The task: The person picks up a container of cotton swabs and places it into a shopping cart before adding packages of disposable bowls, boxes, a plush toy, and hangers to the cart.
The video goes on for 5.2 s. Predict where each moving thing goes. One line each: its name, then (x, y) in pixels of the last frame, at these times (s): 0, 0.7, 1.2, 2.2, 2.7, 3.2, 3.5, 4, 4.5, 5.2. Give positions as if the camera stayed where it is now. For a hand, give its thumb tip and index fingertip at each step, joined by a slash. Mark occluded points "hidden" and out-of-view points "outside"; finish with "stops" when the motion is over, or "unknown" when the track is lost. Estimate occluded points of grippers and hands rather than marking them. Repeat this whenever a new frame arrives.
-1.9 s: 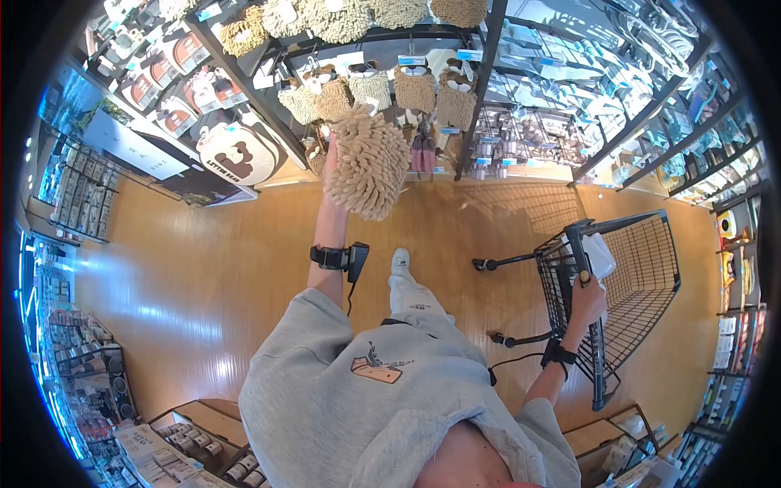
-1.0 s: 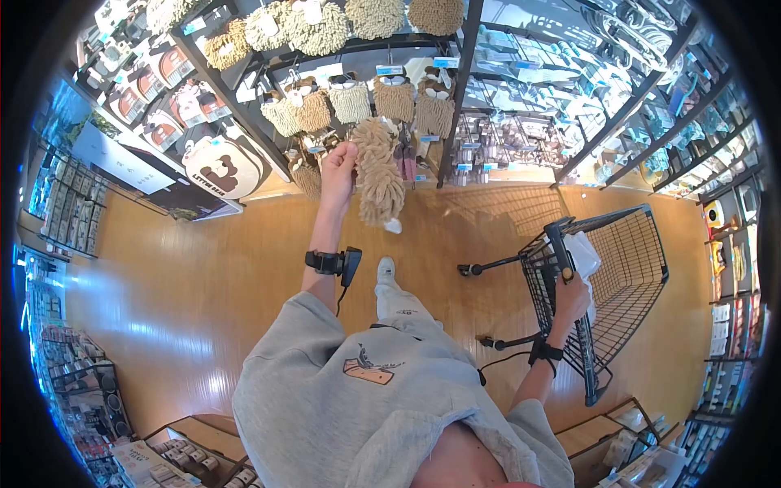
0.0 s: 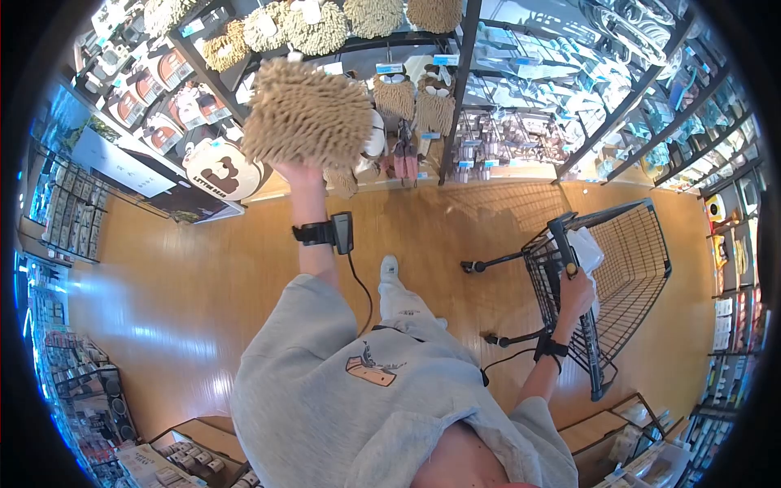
tan shaggy plush toy: (309, 116) (332, 143) (330, 155) (292, 192) (299, 166) (311, 178) (310, 177) (313, 160) (318, 172) (346, 145)
black wire shopping cart: (600, 276) (601, 275) (599, 277) (558, 226) (539, 209) (533, 202) (533, 202) (535, 202) (532, 199) (542, 192)
left hand: (280, 121)/(313, 107) (335, 121)/(360, 111) (337, 137)/(354, 125) (286, 200)/(295, 197) (292, 173)/(301, 170) (301, 183)/(310, 185) (299, 180)/(309, 182) (296, 156)/(310, 151) (299, 176)/(312, 175) (328, 137)/(343, 139)
right hand: (567, 269)/(576, 277) (567, 270)/(576, 276) (567, 271)/(577, 277) (564, 264)/(572, 271) (550, 237)/(558, 248) (548, 226)/(554, 236) (550, 225)/(554, 236) (549, 227)/(556, 237) (548, 223)/(554, 234) (539, 214)/(547, 222)

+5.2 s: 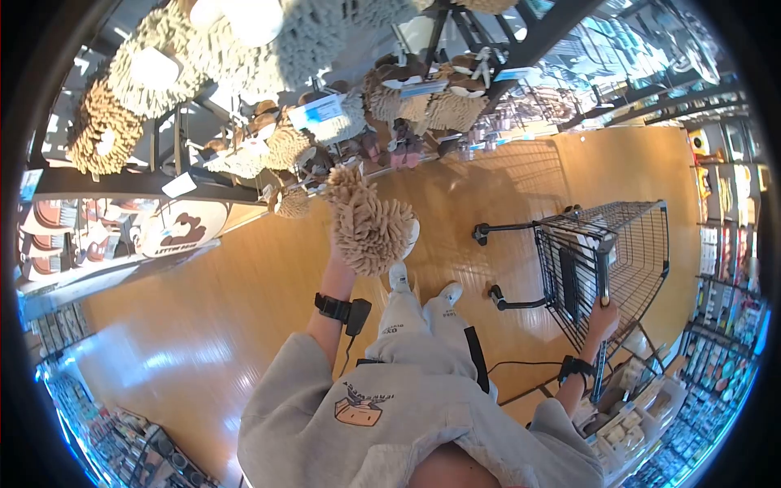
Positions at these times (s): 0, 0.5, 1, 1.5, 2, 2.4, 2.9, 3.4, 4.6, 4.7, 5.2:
tan shaggy plush toy: (370, 224) (449, 197) (617, 254) hidden hidden hidden hidden hidden hidden hidden hidden
cream shaggy plush toy: (269, 39) (269, 39) (269, 39) (269, 39) (269, 39) (283, 31) (267, 93) (287, 84) (604, 175) (653, 243) (633, 319)
black wire shopping cart: (604, 266) (640, 305) (648, 315) (628, 305) (613, 310) (615, 306) (611, 307) (613, 309) (613, 307) (618, 305) (625, 312)
left hand: (340, 220)/(359, 210) (487, 223)/(496, 218) (636, 299)/(633, 279) (392, 225)/(389, 225) (269, 137)/(227, 119) (283, 65)/(268, 48) (257, 134)/(257, 105) (267, 135)/(268, 113) (591, 316)/(611, 266) (582, 373)/(612, 339) (427, 288)/(425, 261)

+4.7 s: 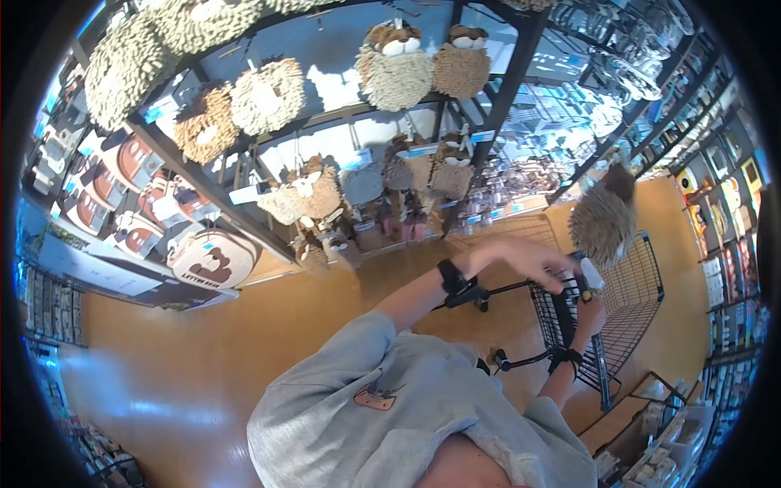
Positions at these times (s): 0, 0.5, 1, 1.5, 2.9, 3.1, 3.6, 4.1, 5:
cream shaggy plush toy: (604, 220) (619, 299) hidden hidden hidden hidden hidden hidden hidden
black wire shopping cart: (600, 293) (608, 296) (611, 288) (634, 277) (662, 231) (662, 229) (663, 225) (663, 219) (661, 218)
left hand: (556, 288)/(574, 263) (428, 274)/(426, 263) (458, 270)/(455, 262) (498, 264)/(490, 257) (577, 146)/(560, 137) (551, 129)/(540, 129) (543, 117)/(534, 122) (531, 115)/(529, 117) (525, 111)/(527, 113)
right hand: (583, 298)/(590, 302) (584, 298)/(590, 303) (584, 296)/(590, 302) (608, 275)/(613, 280) (663, 253)/(667, 255) (665, 252)/(668, 254) (668, 250)/(671, 252) (667, 242)/(670, 245) (665, 238)/(669, 242)

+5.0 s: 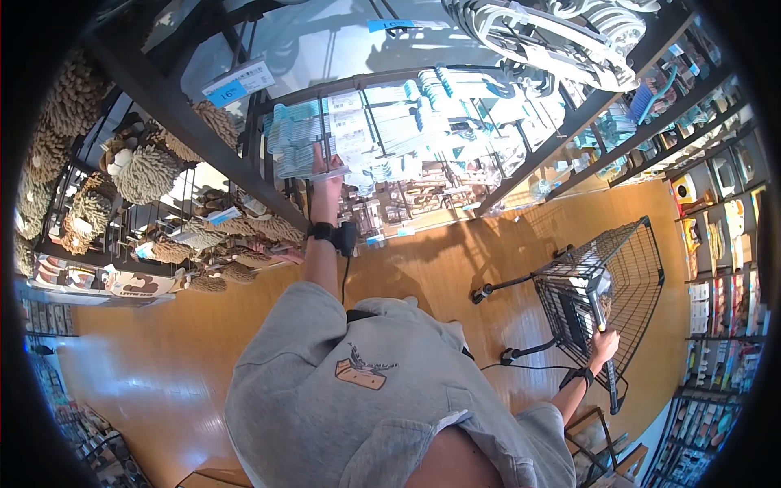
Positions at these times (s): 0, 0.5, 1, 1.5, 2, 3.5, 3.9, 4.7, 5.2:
bundle of light blue hangers: (336, 159) (337, 158) (336, 160) (335, 157) (336, 158) (334, 160) (334, 161) (334, 171) (333, 179)
left hand: (315, 146)/(325, 145) (312, 144)/(322, 144) (299, 153)/(310, 151) (296, 150)/(303, 150) (298, 151)/(307, 152) (310, 154)/(316, 147) (325, 157)/(320, 146) (319, 164)/(319, 152) (325, 175)/(324, 162)
right hand: (596, 325)/(603, 330) (598, 327)/(603, 329) (596, 324)/(604, 329) (598, 326)/(603, 329) (596, 323)/(603, 330) (595, 321)/(601, 323) (595, 318)/(601, 322) (595, 312)/(601, 319) (593, 309)/(601, 315)

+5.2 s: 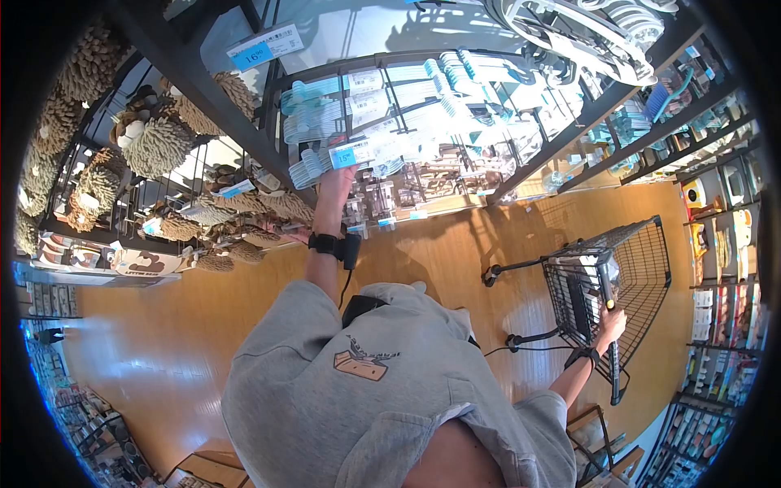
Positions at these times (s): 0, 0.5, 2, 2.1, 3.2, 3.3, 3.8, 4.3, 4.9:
bundle of light blue hangers: (351, 154) (350, 150) (352, 131) (352, 132) (348, 123) (348, 122) (348, 129) (348, 130) (361, 133)
left hand: (342, 150)/(341, 137) (342, 150)/(337, 132) (340, 131)/(340, 119) (340, 130)/(340, 119) (334, 110)/(339, 117) (332, 109)/(338, 119) (324, 113)/(333, 121) (326, 109)/(334, 124) (340, 150)/(362, 161)

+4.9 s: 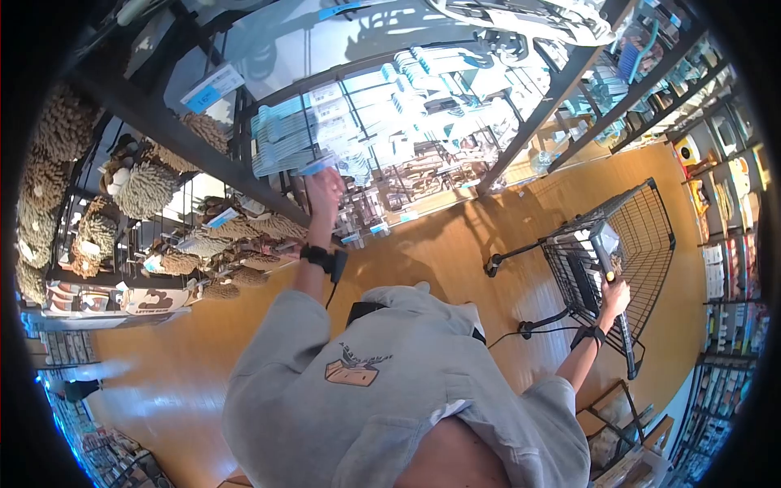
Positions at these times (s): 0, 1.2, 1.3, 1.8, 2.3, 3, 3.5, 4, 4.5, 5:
black wire shopping cart: (610, 254) (630, 256) (630, 258) (631, 256) (632, 256) (633, 254) (636, 256) (648, 262) (652, 260) (657, 257)
bundle of white hangers: (531, 15) (513, 8) (512, 10) (518, 15) (517, 16) (546, 48) (613, 207) (632, 241) (629, 224) (618, 217)
left hand: (310, 167)/(332, 173) (471, 2)/(461, 2) (465, 3)/(459, 3) (470, 22)/(463, 17) (473, 17)/(461, 8) (481, 30)/(480, 24) (603, 142)/(595, 144) (650, 210)/(646, 219) (645, 188)/(641, 196) (639, 218)/(633, 216)

